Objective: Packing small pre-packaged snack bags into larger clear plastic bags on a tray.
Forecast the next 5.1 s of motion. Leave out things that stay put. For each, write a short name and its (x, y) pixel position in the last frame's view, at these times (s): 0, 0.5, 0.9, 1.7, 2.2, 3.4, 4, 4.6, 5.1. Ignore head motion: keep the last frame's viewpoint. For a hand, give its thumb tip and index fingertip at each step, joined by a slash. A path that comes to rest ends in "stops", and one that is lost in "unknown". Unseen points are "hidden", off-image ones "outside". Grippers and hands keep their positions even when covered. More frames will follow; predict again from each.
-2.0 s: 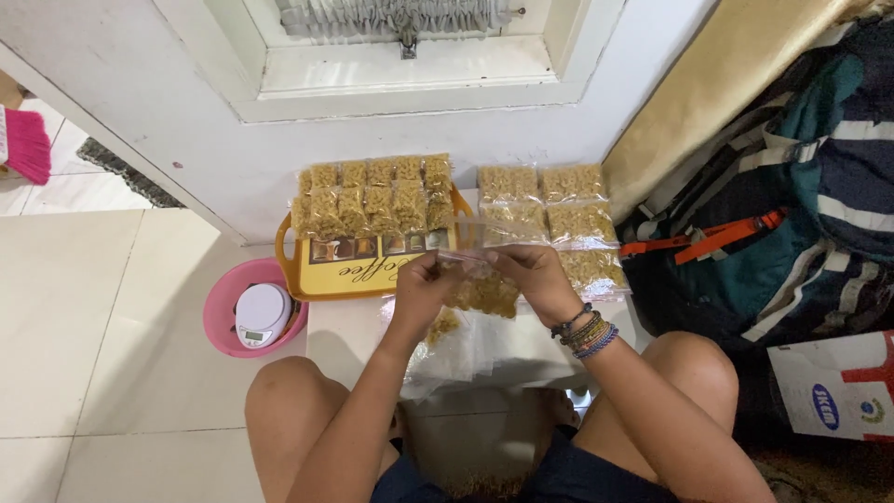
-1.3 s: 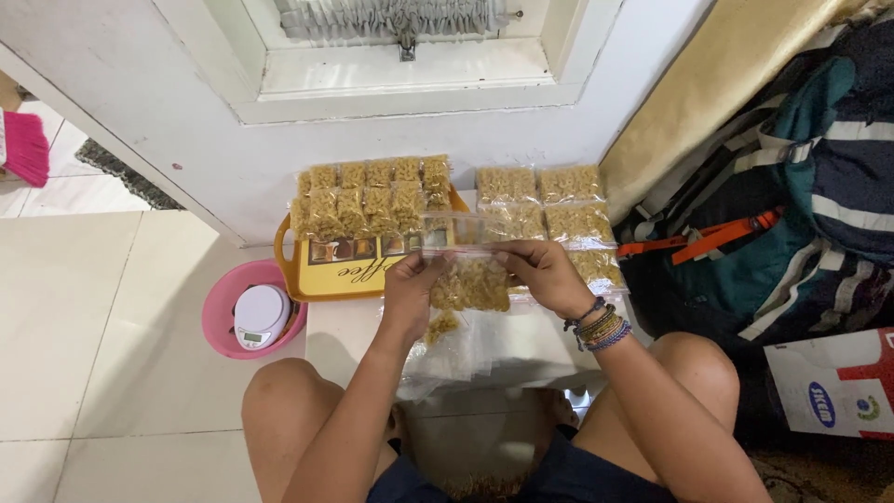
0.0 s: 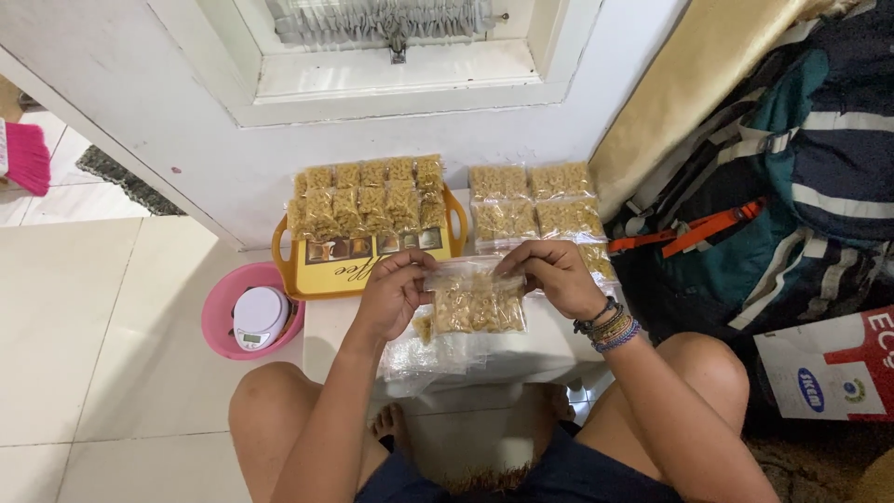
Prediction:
large clear zip bag filled with snack packets: (478, 298) (477, 296) (477, 287) (487, 267) (486, 245) (461, 265) (463, 260) (464, 256) (469, 254)
left hand: (423, 271)/(430, 263) (434, 274)/(435, 265) (420, 258)/(427, 241) (459, 290)/(480, 277) (435, 283)/(415, 225) (463, 283)/(447, 266) (457, 280)/(446, 264) (459, 281)/(449, 260) (454, 279)/(441, 252)
right hand: (522, 264)/(506, 263) (514, 274)/(505, 272) (510, 277)/(504, 266) (503, 255)/(501, 274) (512, 245)/(510, 244) (481, 275)/(508, 279) (482, 272)/(509, 278) (484, 272)/(501, 265) (487, 266)/(507, 258)

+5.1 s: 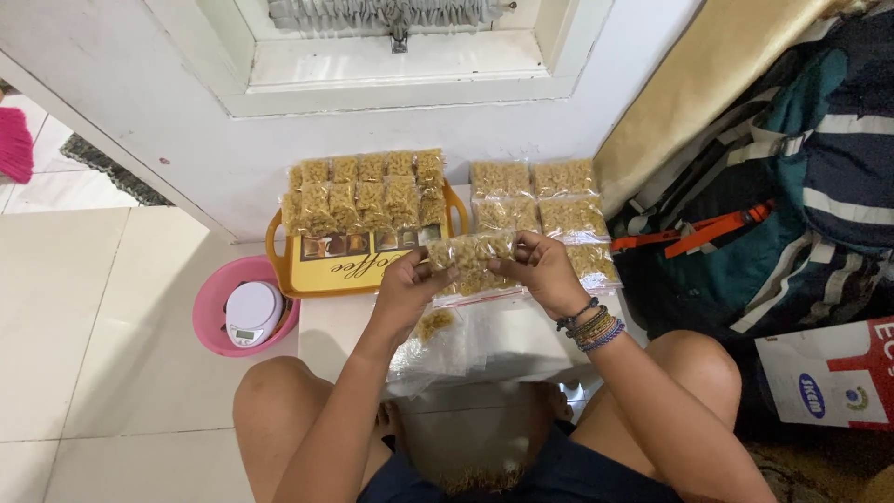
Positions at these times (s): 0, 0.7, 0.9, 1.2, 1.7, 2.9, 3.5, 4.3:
large clear zip bag filled with snack packets: (472, 253) (565, 169) (573, 170) (561, 179) stops
small pinched snack packet: (434, 323) (434, 323) (434, 323) (434, 323) (434, 323) (412, 297) (390, 277) (423, 326)
large clear zip bag: hidden hidden hidden hidden hidden hidden (422, 331) (456, 242)
left hand: (456, 278)/(444, 250) (426, 250)/(416, 228) (426, 248)/(413, 228) (423, 246)/(411, 230) (422, 245)/(408, 231) (405, 310)/(401, 308) (377, 298)/(376, 297) (412, 332)/(409, 327)
right hand: (490, 265)/(511, 257) (581, 162)/(593, 152) (591, 163)/(599, 156) (581, 174)/(588, 173) (578, 170)/(595, 145) (438, 342)/(443, 326) (450, 315)/(453, 313) (487, 250)/(481, 248)

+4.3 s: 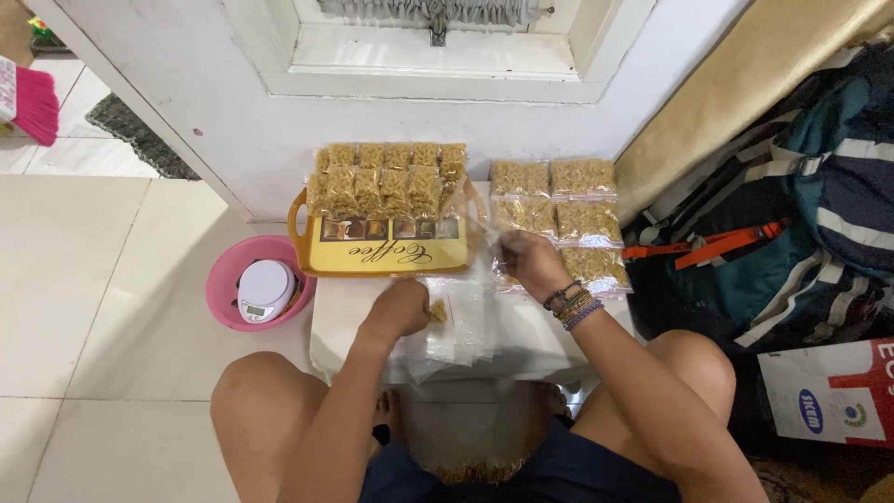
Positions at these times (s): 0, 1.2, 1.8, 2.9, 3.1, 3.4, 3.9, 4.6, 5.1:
large clear zip bag: (478, 231) (482, 227) (454, 219) (364, 166) (367, 168) (368, 170) (394, 187) (434, 203) (436, 204)
small yellow snack packet: (453, 200) (453, 200) hidden (445, 200) (443, 203) (443, 221) (497, 213) (519, 227) (528, 220)
left hand: (427, 316)/(423, 310) (478, 249)/(477, 247) (448, 238)/(442, 223) (347, 186)/(332, 180) (354, 190)/(338, 183) (359, 191)/(345, 184) (389, 206)/(379, 190) (424, 226)/(418, 210) (426, 224)/(417, 209)
right hand: (508, 240)/(502, 238) (491, 238)/(487, 236) (509, 217)/(492, 224) (446, 207)/(452, 191) (437, 219)/(450, 208) (441, 232)/(450, 215) (492, 232)/(500, 208) (509, 213)/(519, 219) (512, 215)/(535, 221)

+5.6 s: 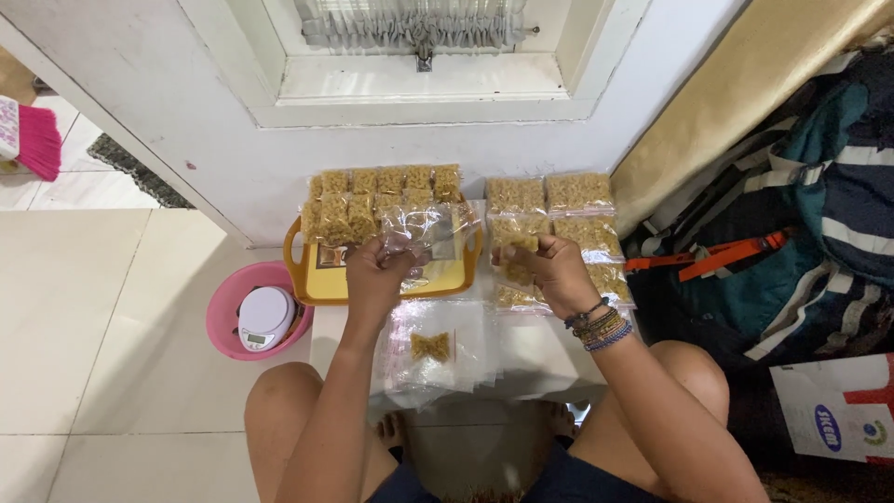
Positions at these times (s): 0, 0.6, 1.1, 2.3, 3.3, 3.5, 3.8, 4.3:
large clear zip bag: (426, 235) (439, 238) (440, 245) (458, 256) (462, 247) (459, 249) (456, 249) (393, 205)
small yellow snack packet: (515, 254) (506, 252) (490, 261) (471, 274) (466, 271) (462, 273) (459, 271) (406, 237)
left hand: (414, 255)/(408, 240) (423, 253)/(424, 245) (426, 254)/(427, 247) (451, 261)/(453, 259) (474, 281)/(475, 270) (471, 285)/(467, 276) (467, 276)/(461, 279) (388, 239)/(382, 245)
right hand: (502, 246)/(514, 248) (498, 257)/(504, 269) (498, 262)/(498, 245) (487, 276)/(484, 253) (490, 271)/(491, 256) (490, 268)/(490, 255) (488, 271)/(489, 248) (485, 243)/(483, 228)

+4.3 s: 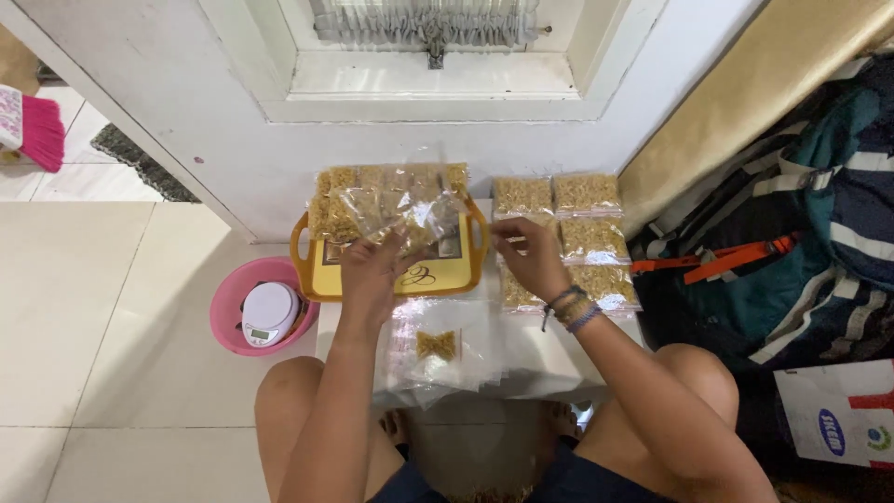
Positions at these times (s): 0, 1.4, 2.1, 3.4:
large clear zip bag: (405, 203) (371, 186) (426, 215) (456, 245)
small yellow snack packet: (418, 235) (383, 214) (425, 245) (454, 273)
small yellow snack packet: hidden (469, 227) (527, 239) (525, 240)
left hand: (400, 236)/(393, 243) (361, 219)/(355, 232) (413, 243)/(406, 246) (448, 257)/(451, 242)
right hand: (495, 242)/(493, 227) (465, 239)/(473, 220) (519, 241)/(526, 242) (526, 258)/(528, 247)

